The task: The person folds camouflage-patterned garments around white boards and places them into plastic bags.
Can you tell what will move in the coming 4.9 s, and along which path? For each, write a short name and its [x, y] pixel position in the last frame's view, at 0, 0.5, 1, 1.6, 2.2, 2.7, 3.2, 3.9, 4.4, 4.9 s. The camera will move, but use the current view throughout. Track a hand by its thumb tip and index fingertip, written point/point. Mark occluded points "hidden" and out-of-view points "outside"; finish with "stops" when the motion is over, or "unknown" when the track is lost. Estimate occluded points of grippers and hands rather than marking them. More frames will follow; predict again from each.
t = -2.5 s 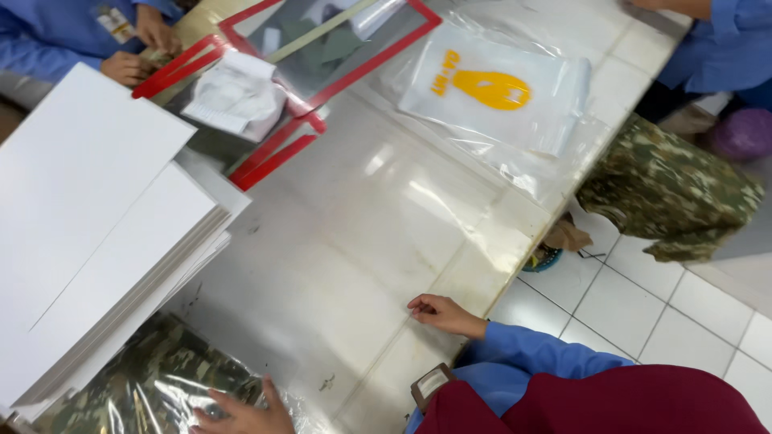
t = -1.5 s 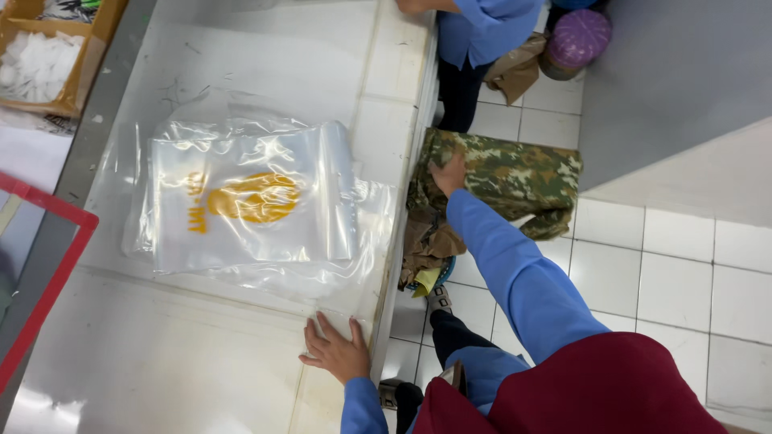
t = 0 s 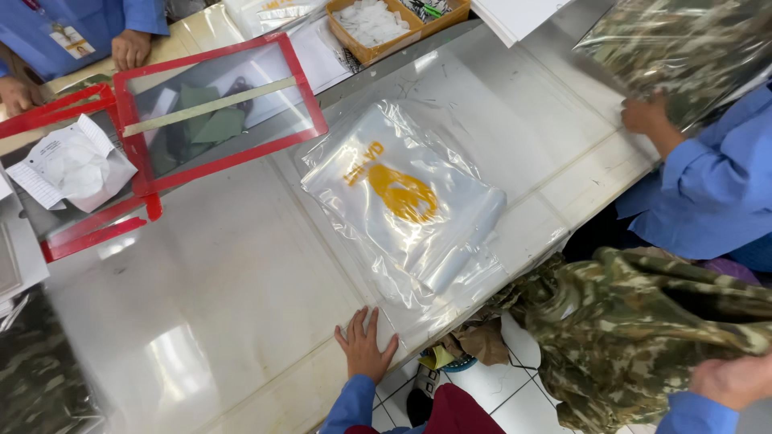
camouflage T-shirt: [645, 332] [519, 291] [369, 244] [286, 322] [294, 312] [302, 297] [302, 297] [302, 297] [269, 342] [247, 374]
bagged camouflage garment: [36, 374] [36, 374] [36, 374] [49, 396] [6, 426] [22, 414] outside outside stops
left hand: [398, 341]/[378, 316] [373, 332]/[356, 308] [115, 418]/[137, 405] outside outside outside outside outside [199, 409]/[183, 400] [191, 353]/[193, 342]

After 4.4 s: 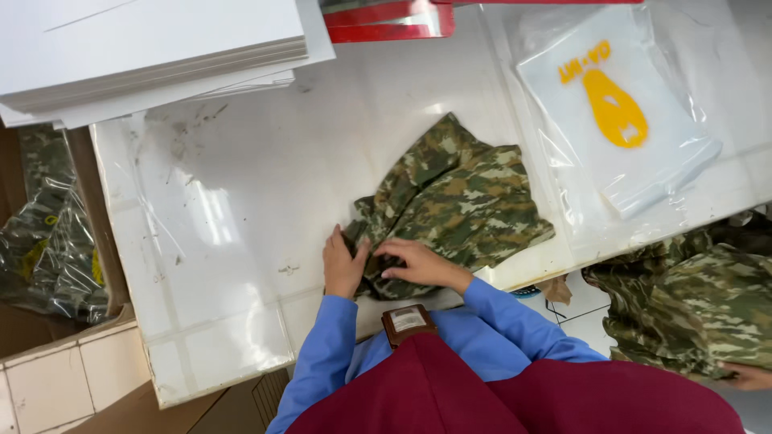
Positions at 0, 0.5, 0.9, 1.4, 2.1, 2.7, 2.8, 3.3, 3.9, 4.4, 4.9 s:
camouflage T-shirt: [452, 205] [422, 228] [551, 237] [388, 147] [342, 142] [421, 202] stops
left hand: [368, 246]/[339, 234] [383, 190]/[383, 180] [402, 260]/[399, 246] [199, 221]/[165, 231] [268, 277]/[238, 258] [289, 224]/[244, 187] [285, 148]/[236, 97] outside [250, 27]/outside [208, 8]/outside [235, 17]/outside
right hand: [381, 280]/[376, 265] [453, 210]/[459, 154] [758, 250]/[769, 205] [717, 103]/[717, 67] [504, 172]/[515, 170] [488, 213]/[506, 180] [477, 219]/[488, 189] [477, 221]/[486, 193] [478, 222]/[489, 194] [477, 221]/[487, 194] [603, 238]/[647, 243]

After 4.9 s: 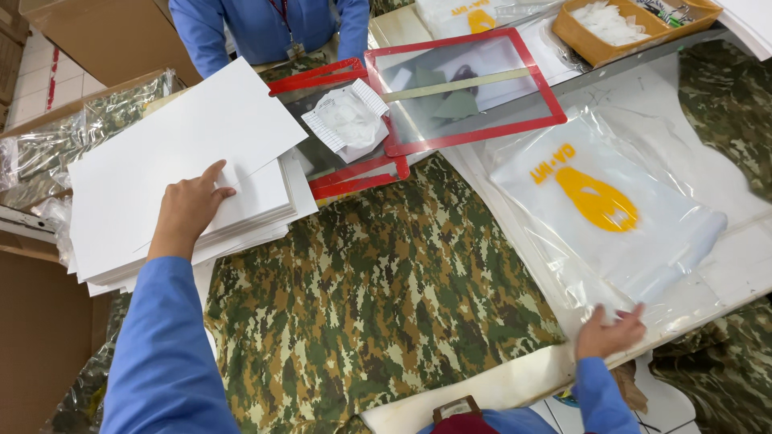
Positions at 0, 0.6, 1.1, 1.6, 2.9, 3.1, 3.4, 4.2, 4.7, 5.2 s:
camouflage T-shirt: [374, 295] [374, 295] [374, 295] [374, 295] [374, 295] [374, 295] [374, 295] [374, 295] [366, 283] [367, 264]
white folding board: [187, 154] [176, 152] [174, 165] [382, 281] [307, 339] [307, 338] [308, 337] [298, 327] stops
left hand: [234, 194]/[222, 167] [210, 177]/[220, 139] [245, 158]/[262, 141] [431, 369]/[438, 360] [290, 432]/outside [287, 432]/outside [288, 430]/outside [290, 426]/[249, 432] outside [269, 383]/[290, 386]
right hand: [602, 310]/[647, 309] [695, 361]/[720, 356] [604, 309]/[618, 288] [465, 304]/[472, 305] [357, 317]/[364, 311] [359, 315]/[369, 312] [359, 318]/[372, 316] [321, 373]/[315, 334] [336, 376]/[322, 336] [348, 365]/[322, 331]

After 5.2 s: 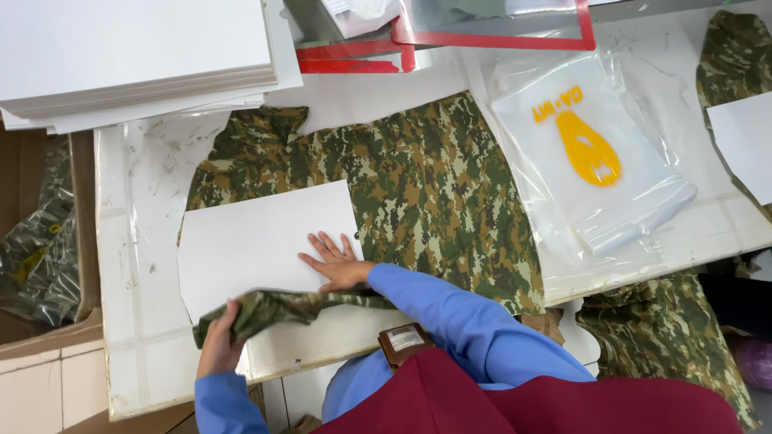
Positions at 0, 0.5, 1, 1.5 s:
left hand: [233, 305]/[255, 309] [242, 250]/[263, 238] [272, 251]/[254, 225] [261, 241]/[260, 238]
right hand: [321, 298]/[298, 258] [315, 264]/[312, 243] [310, 286]/[304, 270] [323, 324]/[312, 267]

